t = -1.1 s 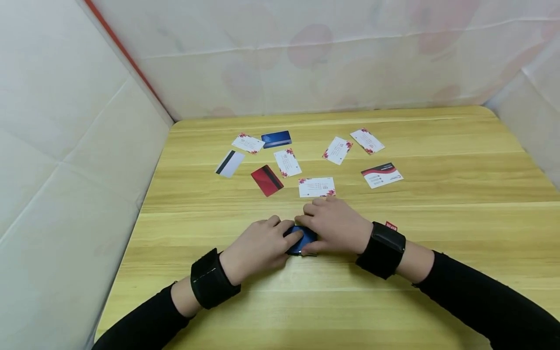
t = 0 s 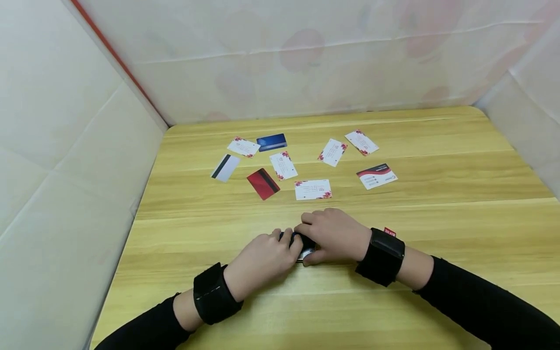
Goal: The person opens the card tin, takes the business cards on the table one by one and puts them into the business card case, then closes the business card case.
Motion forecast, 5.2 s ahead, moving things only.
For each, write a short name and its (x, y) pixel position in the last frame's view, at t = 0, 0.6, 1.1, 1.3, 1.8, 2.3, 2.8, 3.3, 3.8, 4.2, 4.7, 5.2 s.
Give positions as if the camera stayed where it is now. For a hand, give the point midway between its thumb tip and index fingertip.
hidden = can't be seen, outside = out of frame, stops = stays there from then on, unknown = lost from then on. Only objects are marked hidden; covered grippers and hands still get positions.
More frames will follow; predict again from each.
blue and silver card case: (304, 249) (296, 253) (295, 246) (295, 244) stops
left hand: (297, 246) (287, 243) (289, 232) (288, 235) (284, 246) (282, 249) stops
right hand: (303, 251) (307, 254) (308, 244) (308, 245) (310, 247) (311, 231) (320, 190) (320, 189) (329, 188) (330, 204) (326, 202) (323, 198)

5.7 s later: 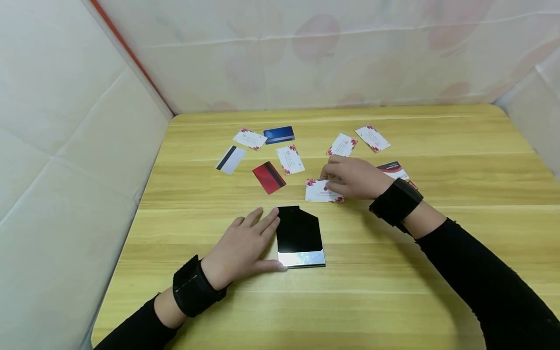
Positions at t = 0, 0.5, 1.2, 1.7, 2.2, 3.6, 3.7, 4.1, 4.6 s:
blue and silver card case: (300, 238) (300, 238) hidden hidden (300, 254) (299, 254) (299, 253) (300, 253) hidden
white floral business card: (324, 192) (307, 199) (302, 223) (297, 226) (299, 239) (297, 245) stops
right hand: (329, 185) (313, 193) (303, 215) (296, 218) (298, 230) (301, 240) (301, 240) (296, 231) (269, 183)

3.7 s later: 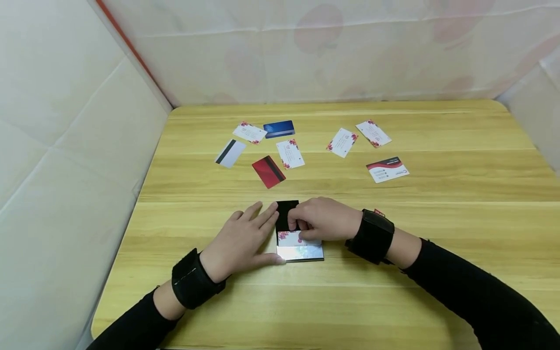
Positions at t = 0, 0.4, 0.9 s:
right hand: (300, 235) (295, 226) (268, 178)

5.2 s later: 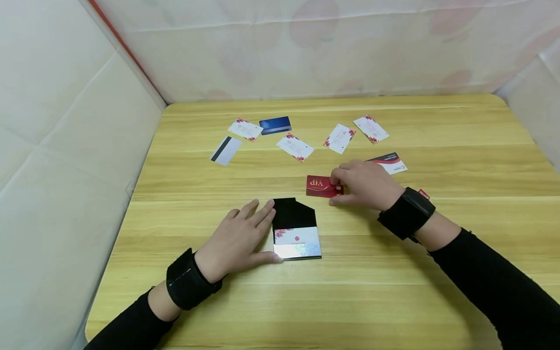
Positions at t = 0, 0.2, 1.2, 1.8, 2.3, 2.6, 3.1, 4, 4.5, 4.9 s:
blue and silver card case: (296, 228) (296, 228) (295, 228) (296, 229) (296, 229) (296, 228) (296, 228) (296, 228) (296, 227) (296, 247)
red VIP card: (325, 187) (325, 187) (335, 194) (335, 193) (335, 194) (336, 194) (337, 191) (325, 191) (303, 205) (295, 218)
right hand: (336, 195) (333, 196) (339, 195) (336, 189) (336, 187) (336, 187) (337, 185) (334, 182) (315, 197) (306, 212)

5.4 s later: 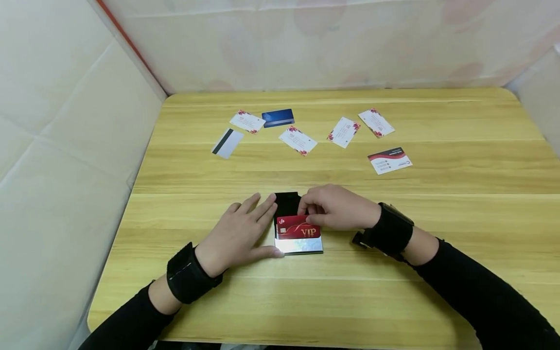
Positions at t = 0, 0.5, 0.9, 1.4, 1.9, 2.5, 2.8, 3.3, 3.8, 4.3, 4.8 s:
blue and silver card case: (298, 244) (298, 245) (298, 235) (298, 224) stops
black, red and white business card: (389, 160) (389, 160) (389, 160) (389, 160) (385, 163) (388, 160) (387, 158) (363, 166) (359, 172) (364, 172) (363, 173)
right hand: (307, 221) (308, 231) (308, 232) (312, 221) (383, 166) (390, 160) (389, 151) (373, 170) (369, 179) (370, 171) (369, 172)

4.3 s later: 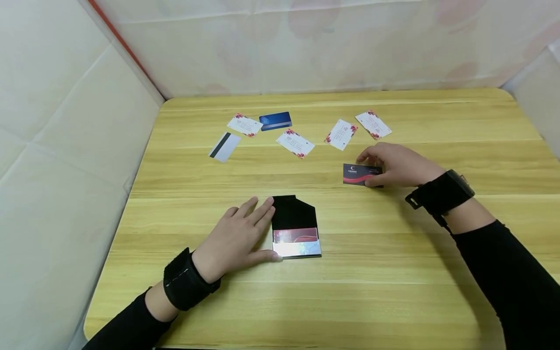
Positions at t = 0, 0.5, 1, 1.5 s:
black, red and white business card: (361, 175) (360, 175) (345, 180) (325, 182)
right hand: (368, 173) (366, 174) (351, 172) (331, 173)

